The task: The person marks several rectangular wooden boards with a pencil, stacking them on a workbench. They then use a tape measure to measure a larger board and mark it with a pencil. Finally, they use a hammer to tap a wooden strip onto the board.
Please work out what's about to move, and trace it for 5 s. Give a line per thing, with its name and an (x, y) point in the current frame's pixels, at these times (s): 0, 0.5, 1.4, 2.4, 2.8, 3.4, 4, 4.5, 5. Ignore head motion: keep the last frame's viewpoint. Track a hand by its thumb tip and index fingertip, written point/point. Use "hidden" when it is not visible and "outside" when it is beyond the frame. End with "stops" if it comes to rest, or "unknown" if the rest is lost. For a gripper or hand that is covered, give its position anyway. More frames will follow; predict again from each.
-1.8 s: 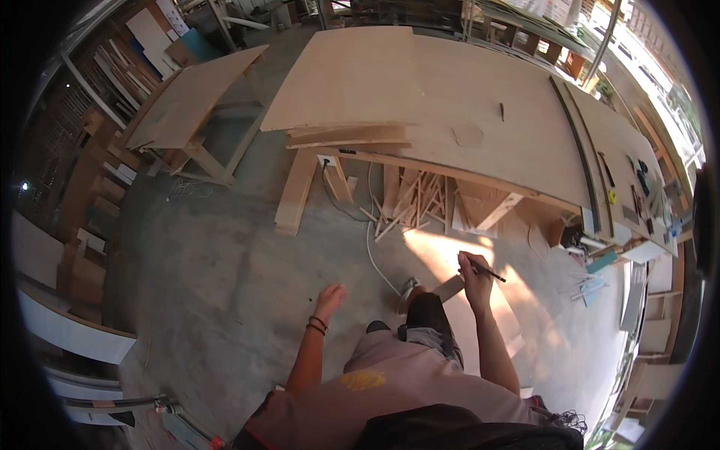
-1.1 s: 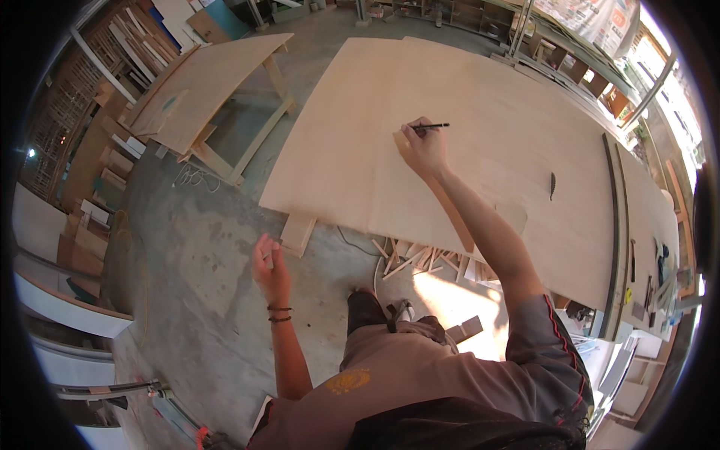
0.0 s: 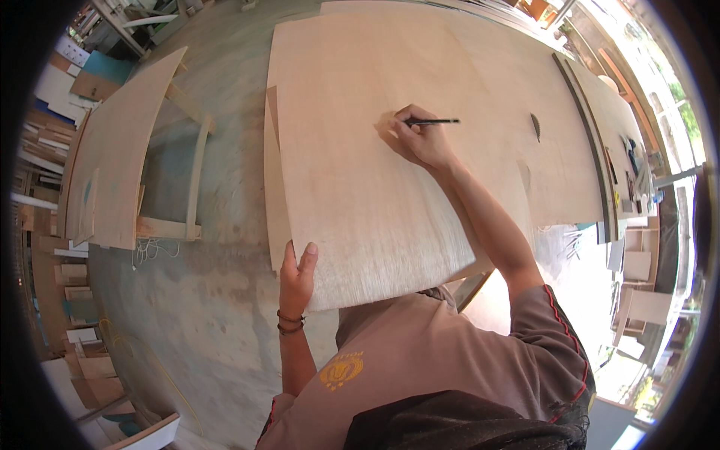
black pencil: (432, 121) (504, 173) (414, 106) (503, 336) (512, 333) (550, 322) (545, 307) (553, 324) (501, 148)
large plywood board: (377, 157) (381, 157) (371, 170) (496, 276) (544, 326) (558, 189) (500, 202) (472, 207) (463, 209)
left hand: (311, 246)/(307, 236) (303, 243)/(308, 233) (294, 278)/(304, 264) (175, 419)/(167, 363) unknown
right hand: (399, 114)/(401, 121) (491, 152)/(490, 144) (389, 105)/(387, 106) (494, 334)/(496, 321) (500, 327)/(508, 330) (533, 320)/(569, 300) (539, 290)/(541, 270) (547, 314)/(533, 330) (481, 145)/(476, 142)

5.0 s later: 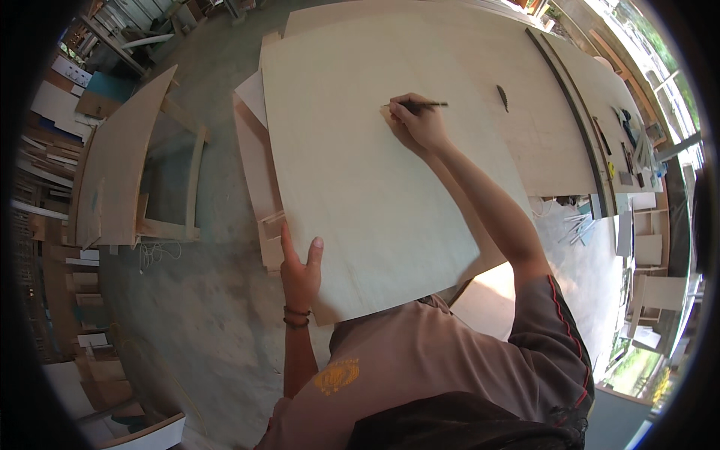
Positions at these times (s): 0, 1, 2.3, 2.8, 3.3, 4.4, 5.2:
black pencil: (420, 105) (403, 89) (486, 318) (472, 372) outside outside outside
large plywood board: (382, 169) (378, 169) (398, 181) (402, 278) (475, 420) outside (481, 432)
left hand: (318, 241)/(282, 221) (318, 243)/(286, 223) (322, 254)/(322, 240) (330, 305)/(344, 289) (382, 393)/(407, 381) (478, 446)/(478, 443) (462, 423)/(462, 415)
right hand: (394, 104)/(394, 104) (378, 96)/(382, 97) (495, 293)/(486, 281) (462, 349)/(459, 327) outside/(486, 445) outside (456, 449)/(447, 448)

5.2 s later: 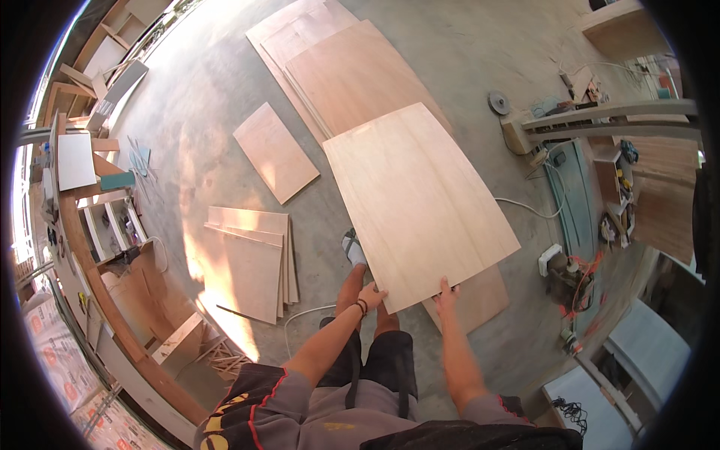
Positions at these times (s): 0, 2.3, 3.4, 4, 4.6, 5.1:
black pencil: (453, 291) (300, 306) outside outside outside outside
left hand: (386, 290)/(378, 282) (361, 411)/(367, 408) outside outside outside outside
right hand: (444, 276)/(450, 274) (292, 316)/(300, 307) outside outside outside outside

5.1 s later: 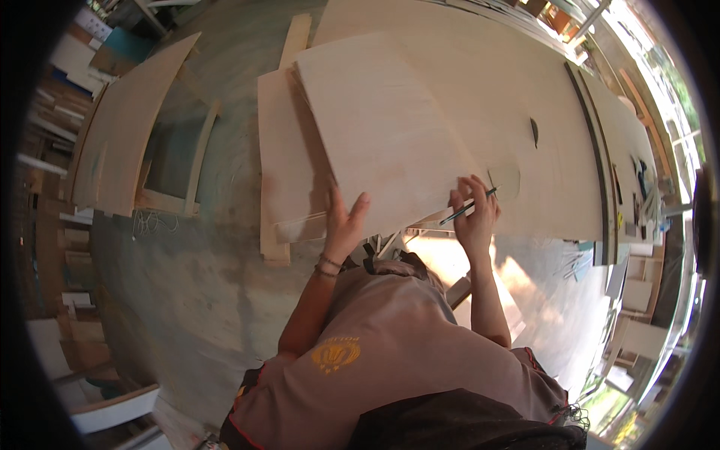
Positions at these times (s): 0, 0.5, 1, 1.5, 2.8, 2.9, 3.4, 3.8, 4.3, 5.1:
black pencil: (468, 206) (478, 181) (478, 210) (480, 218) (433, 118) (431, 113) (421, 103) (419, 103) (420, 104) (426, 103)
small plywood board: (377, 129) (397, 119) (402, 130) (399, 142) (393, 152) stops
left hand: (367, 196)/(342, 177) (387, 183)/(353, 168) (382, 198)/(353, 180) (379, 213)/(345, 182) (356, 235)/(331, 199) (361, 237)/(337, 199) (373, 239)/(348, 199) unknown
right hand: (458, 195)/(466, 182) (475, 162)/(481, 155) (476, 188)/(484, 180) (469, 203)/(483, 191) (404, 119)/(404, 119) (403, 116)/(404, 117) (397, 116)/(404, 122) stops

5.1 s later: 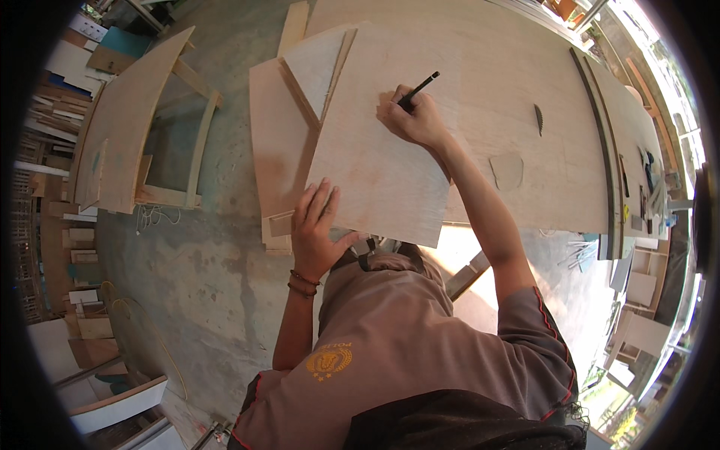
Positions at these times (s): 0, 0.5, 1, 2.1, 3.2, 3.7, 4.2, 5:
black pencil: (416, 90) (414, 88) (417, 85) (405, 142) (427, 99) (415, 101) (448, 96) (517, 240)
small plywood board: (380, 141) (380, 141) (384, 138) (302, 110) (376, 161) (378, 160) (364, 155) (370, 179)
left hand: (361, 235)/(337, 191) (364, 235)/(337, 191) (337, 204)/(305, 185) (258, 232)/(236, 181) (379, 257)/(400, 226) (346, 239)/(365, 205) (321, 233)/(334, 203) (253, 213)/(252, 202)
right hand: (387, 105)/(395, 112) (385, 96)/(391, 100) (390, 94)/(394, 99) (401, 126)/(403, 105) (400, 103)/(408, 113) (392, 108)/(398, 116) (422, 90)/(419, 90) (482, 145)/(480, 163)

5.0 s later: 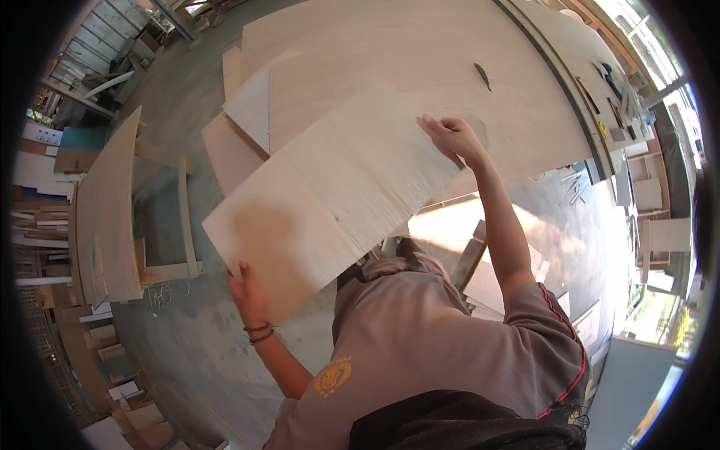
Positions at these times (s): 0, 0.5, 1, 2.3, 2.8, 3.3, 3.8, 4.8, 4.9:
black pencil: (497, 197) (534, 242) (529, 241) (329, 120) (323, 117) (323, 110) (434, 69) (321, 116) (325, 113)
small plywood board: (326, 193) (460, 148) (491, 167) (452, 164) stops
small plywood board: (315, 96) (315, 96) (328, 151) (326, 176) (326, 171) (323, 171) (245, 161) (306, 187) (306, 187)
left hand: (241, 260)/(239, 250) (345, 115)/(337, 102) (280, 204)/(267, 205) (314, 263)/(335, 255) (327, 253)/(337, 246) (314, 251)/(316, 236) (260, 265)/(243, 245) (277, 282)/(251, 269) (272, 284)/(243, 278)
right hand: (427, 122)/(433, 138) (527, 221)/(511, 214) (531, 231)/(518, 229) (310, 130)/(315, 135) (302, 130)/(306, 134) (306, 119)/(311, 124) (421, 56)/(409, 56) (304, 134)/(314, 138) (304, 134)/(313, 137)

